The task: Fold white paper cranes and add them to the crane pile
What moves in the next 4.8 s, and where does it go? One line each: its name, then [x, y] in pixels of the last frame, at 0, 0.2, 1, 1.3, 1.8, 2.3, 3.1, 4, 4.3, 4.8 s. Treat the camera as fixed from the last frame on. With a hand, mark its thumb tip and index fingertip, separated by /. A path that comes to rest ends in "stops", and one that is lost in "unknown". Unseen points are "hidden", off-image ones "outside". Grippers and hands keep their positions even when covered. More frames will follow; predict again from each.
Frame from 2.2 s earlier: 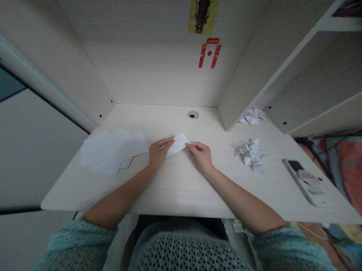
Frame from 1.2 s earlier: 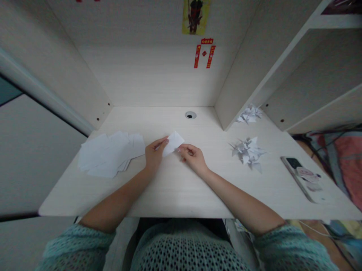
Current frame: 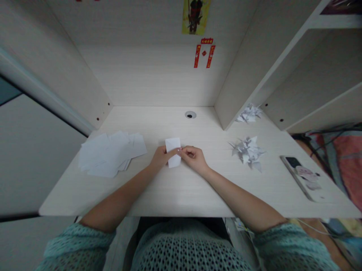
white origami paper sheet: [174, 151] [172, 151] [156, 140] [172, 149] [156, 141] [173, 144] [176, 145] [178, 146] stops
left hand: [180, 150]/[179, 151] [178, 148]/[178, 150] [160, 133]/[162, 134] [178, 146]/[179, 147] [160, 134]/[163, 135] [172, 141]/[178, 140] [178, 148]/[181, 141] [176, 147]/[176, 138] [176, 147]/[177, 140] [175, 146]/[177, 144]
right hand: [179, 152]/[180, 157] [177, 152]/[178, 158] [179, 152]/[176, 155] [179, 151]/[178, 152] [177, 156]/[177, 160] [174, 158]/[175, 144] [177, 154]/[178, 143] [181, 149]/[178, 148] [183, 147]/[182, 148] [186, 144]/[184, 146]

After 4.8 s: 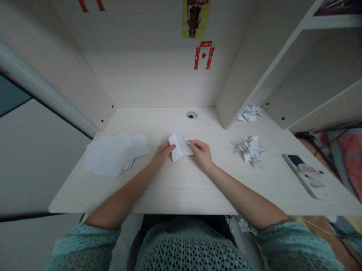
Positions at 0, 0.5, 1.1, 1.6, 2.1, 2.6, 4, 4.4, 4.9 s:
white origami paper sheet: [180, 146] [181, 146] [178, 141] [182, 142] [180, 153] [179, 154] [181, 152] [182, 152] [182, 147]
left hand: [177, 145]/[179, 144] [176, 147]/[176, 143] [173, 144]/[173, 140] [179, 150]/[180, 145] [181, 148]/[179, 139] [179, 147]/[180, 143] [180, 150]/[181, 143] [180, 149]/[181, 143] [177, 146]/[175, 136]
right hand: [188, 143]/[186, 145] [192, 140]/[191, 142] [189, 144]/[188, 140] [193, 138]/[196, 142] [186, 146]/[188, 143] [186, 146]/[185, 142] [188, 143]/[188, 141] [189, 143]/[188, 140] [181, 150]/[183, 153]

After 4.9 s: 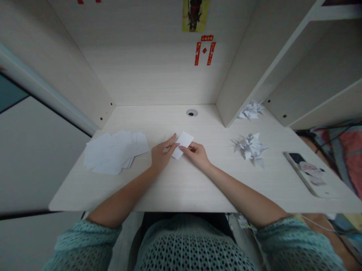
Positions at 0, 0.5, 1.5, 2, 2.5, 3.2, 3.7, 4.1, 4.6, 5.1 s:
white origami paper sheet: [182, 145] [180, 143] [180, 144] [181, 148] [177, 146] [161, 143] [174, 147] [181, 140] stops
left hand: [177, 144]/[174, 134] [176, 143]/[168, 129] [183, 150]/[179, 139] [184, 154]/[181, 143] [181, 146]/[179, 141] [163, 131]/[163, 132] [175, 140]/[176, 142] [178, 144]/[179, 142] [178, 145]/[178, 141] [179, 146]/[178, 139]
right hand: [181, 148]/[182, 152] [182, 145]/[184, 151] [183, 145]/[183, 149] [201, 131]/[197, 132] [183, 146]/[183, 150] [170, 169]/[173, 173] [180, 147]/[180, 150] [186, 141]/[185, 139] [178, 155]/[182, 135] [179, 152]/[182, 134]

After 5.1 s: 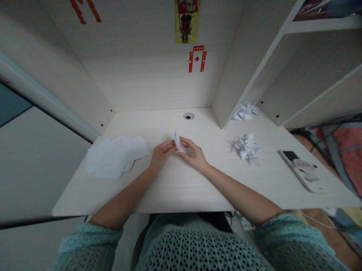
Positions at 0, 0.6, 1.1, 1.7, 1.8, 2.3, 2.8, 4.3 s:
left hand: [177, 149]/[177, 142] [176, 148]/[178, 146] [170, 146]/[173, 142] [165, 141]/[165, 132] [167, 141]/[166, 132] [177, 154]/[173, 135] [177, 153]/[177, 140] [173, 146]/[173, 142]
right hand: [178, 154]/[180, 137] [183, 150]/[181, 138] [190, 140]/[188, 140] [191, 141]/[190, 140] [190, 141]/[189, 140] [190, 142]/[189, 141] [190, 142]/[189, 140] [187, 144]/[185, 142]

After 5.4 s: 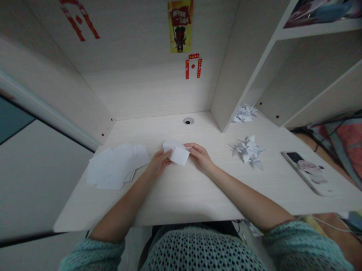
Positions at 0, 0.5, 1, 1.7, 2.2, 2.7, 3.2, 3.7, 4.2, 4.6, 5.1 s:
left hand: [172, 150]/[174, 149] [173, 152]/[176, 150] [172, 152]/[169, 142] [171, 151]/[173, 147] [175, 154]/[178, 148] [178, 155]/[178, 148] [174, 153]/[174, 149] [174, 153]/[174, 150] stops
right hand: [189, 149]/[185, 147] [187, 154]/[184, 148] [186, 154]/[184, 149] [184, 155]/[181, 146] [183, 156]/[181, 148] [183, 155]/[182, 147] [181, 158]/[181, 146] [181, 159]/[179, 151] [178, 162]/[178, 153] [179, 159]/[179, 153] [181, 157]/[182, 155]

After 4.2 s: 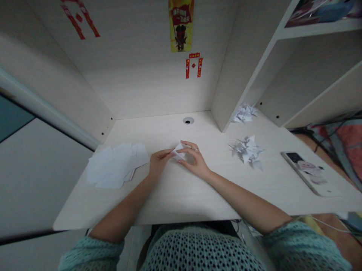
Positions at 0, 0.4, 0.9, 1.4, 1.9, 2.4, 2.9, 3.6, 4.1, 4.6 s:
left hand: [175, 153]/[175, 150] [174, 153]/[174, 149] [175, 152]/[176, 151] [176, 152]/[175, 154] [181, 158]/[180, 159] [181, 157]/[181, 157] [181, 157]/[181, 159] [181, 157]/[182, 157] [182, 159]/[182, 163] [181, 158]/[181, 161]
right hand: [178, 162]/[177, 152] [179, 159]/[178, 153] [180, 156]/[182, 155] [181, 154]/[181, 148] [181, 154]/[181, 147] [182, 153]/[182, 155] [183, 153]/[182, 155] [184, 151]/[183, 154] [188, 148]/[187, 153] [182, 154]/[182, 156]

